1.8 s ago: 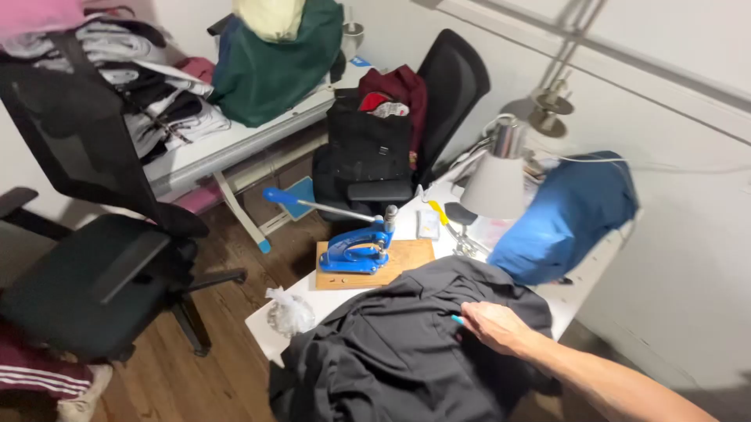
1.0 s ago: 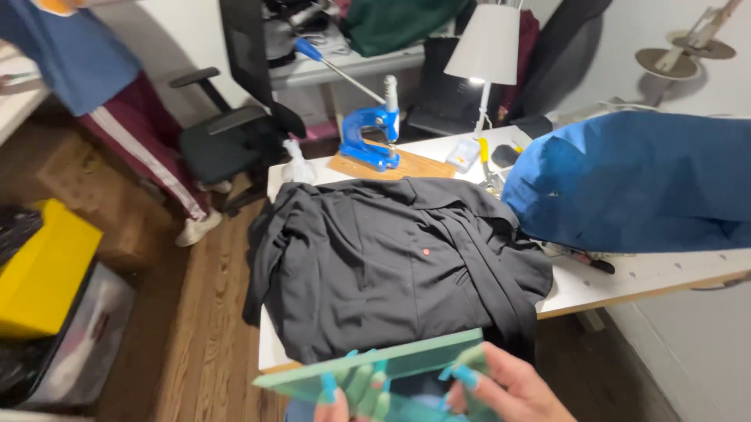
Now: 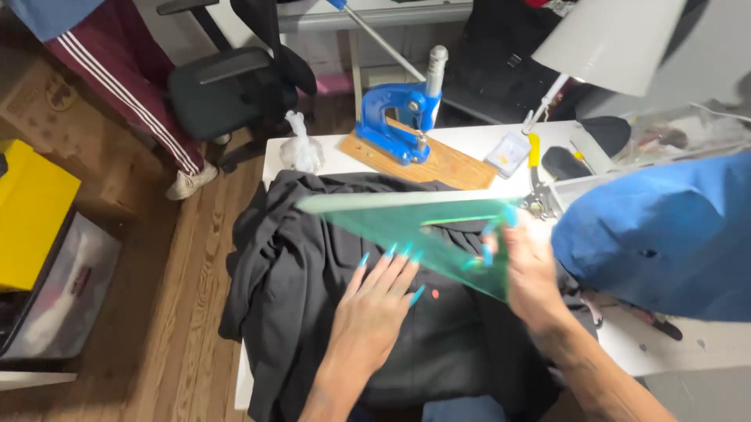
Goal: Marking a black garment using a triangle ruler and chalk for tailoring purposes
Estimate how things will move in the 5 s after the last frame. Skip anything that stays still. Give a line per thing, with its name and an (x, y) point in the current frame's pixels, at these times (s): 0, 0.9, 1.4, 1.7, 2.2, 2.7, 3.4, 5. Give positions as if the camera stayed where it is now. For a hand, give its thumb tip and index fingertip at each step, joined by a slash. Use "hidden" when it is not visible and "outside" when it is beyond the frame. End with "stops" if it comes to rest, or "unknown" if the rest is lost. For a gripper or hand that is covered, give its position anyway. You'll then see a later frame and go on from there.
green triangle ruler: (440, 238) (424, 256) (299, 251) (296, 258) (392, 260) (411, 277) (420, 308) (352, 289)
blue tailor's chalk: hidden hidden hidden hidden (536, 231) (457, 255) (461, 214) hidden
left hand: (410, 299)/(416, 264) (287, 262)/(336, 251) (252, 340)/(261, 332) (258, 362)/(254, 345) (319, 356)/(337, 325) (378, 340)/(391, 309) (382, 327)/(370, 338) (367, 239)/(363, 234)
right hand: (506, 218)/(498, 229) (462, 195)/(468, 208) (416, 299)/(447, 286) (423, 298)/(436, 293) (517, 305)/(526, 273) (481, 248)/(475, 255) (469, 200)/(465, 212) unknown

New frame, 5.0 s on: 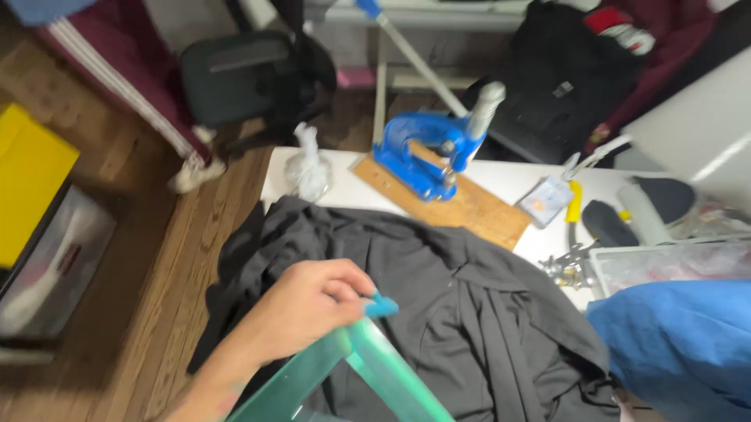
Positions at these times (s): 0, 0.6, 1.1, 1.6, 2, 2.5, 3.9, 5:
green triangle ruler: (346, 387) (373, 299) (387, 299) (372, 327) (368, 335) (371, 336) (339, 319) (352, 305)
blue tailor's chalk: hidden hidden (500, 391) (386, 394) outside hidden hidden hidden
black garment: (417, 322) (417, 322) (445, 337) (430, 343) (410, 353) (433, 354) stops
left hand: (372, 320)/(368, 308) (392, 227)/(363, 230) (402, 242)/(383, 235) (420, 285)/(456, 283) (400, 297)/(440, 271) (394, 292)/(426, 268) (319, 299)/(362, 262) (372, 259)/(386, 248)

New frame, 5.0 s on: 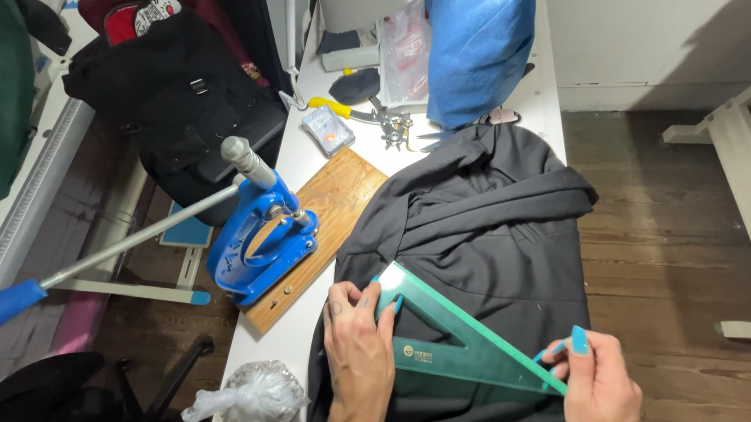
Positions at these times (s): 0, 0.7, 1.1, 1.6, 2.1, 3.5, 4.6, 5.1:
green triangle ruler: (440, 334) (430, 332) (418, 344) (415, 344) (425, 325) (424, 333) hidden hidden
left hand: (392, 308)/(381, 291) (400, 313)/(364, 304) (392, 316)/(353, 313) (392, 316)/(355, 309) (393, 302)/(359, 303) (414, 329)/(385, 291) unknown
right hand: (577, 336)/(561, 345) (602, 337)/(584, 349) (623, 372)/(604, 376) (642, 360)/(626, 373) (591, 333)/(563, 355) (503, 359)/(496, 361) unknown

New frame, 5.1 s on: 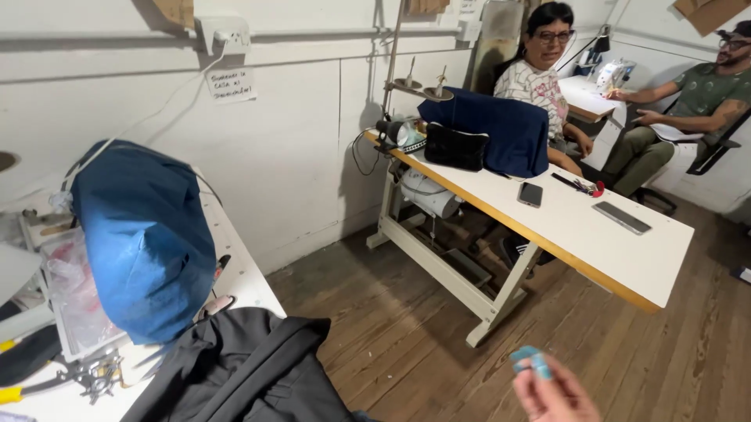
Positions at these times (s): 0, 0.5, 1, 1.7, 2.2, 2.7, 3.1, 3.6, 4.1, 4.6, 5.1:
blue tailor's chalk: (524, 358) outside outside outside outside outside outside outside outside outside outside
right hand: (536, 380)/(535, 359) outside outside outside outside outside outside outside outside outside outside

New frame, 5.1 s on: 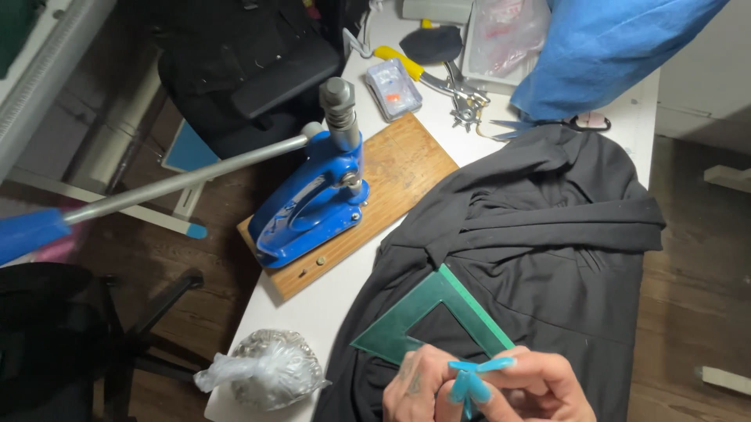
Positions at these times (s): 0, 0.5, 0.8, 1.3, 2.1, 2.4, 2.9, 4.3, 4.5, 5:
green triangle ruler: (440, 326) (440, 326) (440, 326) (458, 335) (453, 352) (460, 345) (447, 358) (460, 352) (456, 353) (469, 350)
blue tailor's chalk: (466, 367) (477, 410) (490, 401) hidden hidden hidden hidden hidden hidden (525, 315)
left hand: (467, 358)/(466, 394) (454, 396)/(457, 407) (480, 409)/(473, 409) (476, 369)/(469, 310) (489, 389)/(464, 310) (479, 395)/(458, 315) (488, 393)/(458, 310) (486, 390)/(467, 317) stops
right hand: (479, 391)/(506, 365) outside/(474, 413) (492, 408)/(490, 416) (505, 324)/(500, 326) outside/(562, 413) (519, 369)/(504, 344) outside outside outside (542, 308)/(506, 291)

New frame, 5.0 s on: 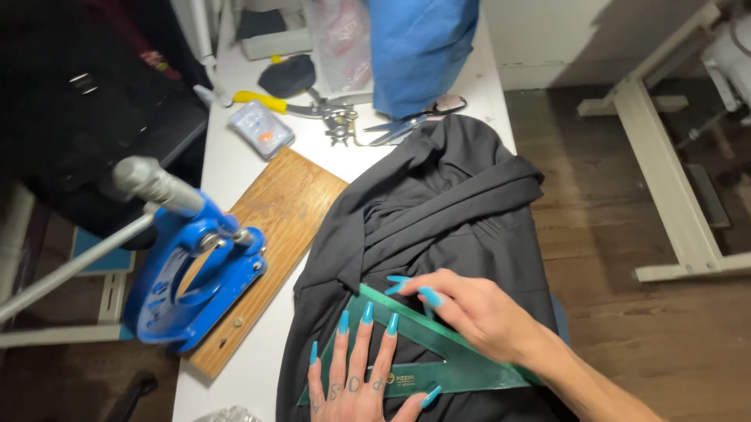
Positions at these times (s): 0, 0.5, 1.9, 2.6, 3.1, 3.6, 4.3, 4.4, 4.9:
green triangle ruler: (405, 355) (398, 361) (397, 352) (389, 360) stops
blue tailor's chalk: (428, 307) (418, 287) (423, 275) hidden hidden hidden hidden hidden hidden
left hand: (427, 387)/(391, 328) (421, 395)/(382, 334) (419, 385)/(382, 328) (410, 394)/(375, 335) (412, 401)/(374, 337) stops
right hand: (437, 296)/(409, 291) (420, 273)/(402, 275) (432, 261)/(421, 275) (388, 297)/(404, 299) (397, 300)/(409, 299) (396, 307)/(412, 305) stops

